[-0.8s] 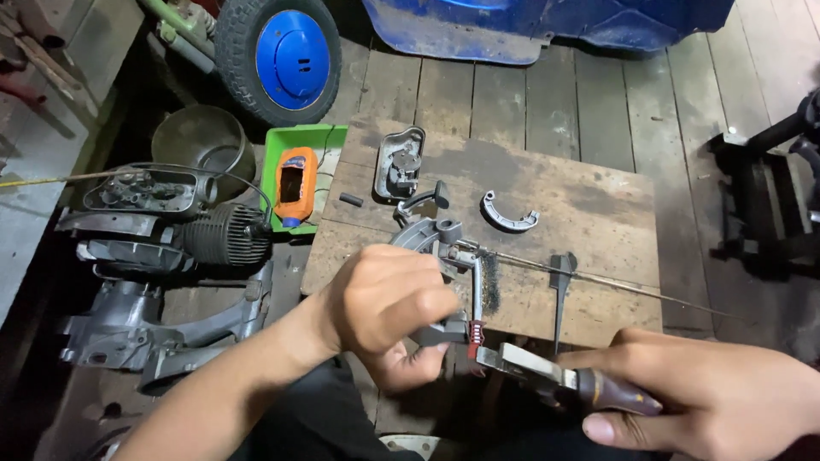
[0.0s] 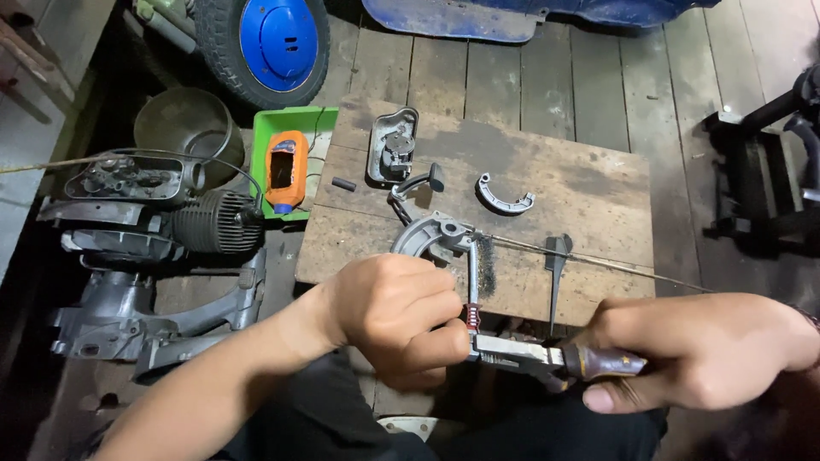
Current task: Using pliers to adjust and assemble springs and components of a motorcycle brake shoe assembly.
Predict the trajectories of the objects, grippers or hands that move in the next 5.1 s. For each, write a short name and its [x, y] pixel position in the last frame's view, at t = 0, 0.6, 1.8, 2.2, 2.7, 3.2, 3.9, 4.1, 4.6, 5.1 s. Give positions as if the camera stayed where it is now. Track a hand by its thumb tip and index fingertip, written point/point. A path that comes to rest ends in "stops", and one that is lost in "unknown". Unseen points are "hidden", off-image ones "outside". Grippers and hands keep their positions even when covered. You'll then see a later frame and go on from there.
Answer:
large curved gray brake shoe: [405, 245] [391, 219] [419, 177] [422, 178] [435, 185] [456, 194] [445, 234] [441, 250] [447, 238] [410, 263]
pliers with dark purple handles: [559, 359] [533, 328] [529, 273] [535, 272] [541, 275] [540, 271] [547, 234] [545, 226] [551, 228] [556, 226]
left hand: [454, 352]/[433, 336] [455, 297]/[441, 302] [463, 225]/[438, 158] [467, 231]/[442, 155] [477, 251]/[455, 168] [497, 296]/[450, 206] [473, 265]/[432, 202] [482, 282]/[430, 202] [461, 257]/[440, 212] [458, 237]/[445, 203]
right hand: [589, 404]/[609, 396] [542, 367]/[543, 359] [567, 302]/[534, 276] [565, 310]/[535, 240] [567, 307]/[549, 276] [573, 303]/[568, 245] [619, 213]/[597, 187] [551, 237]/[599, 175] [557, 236]/[593, 177] [615, 235]/[615, 168]

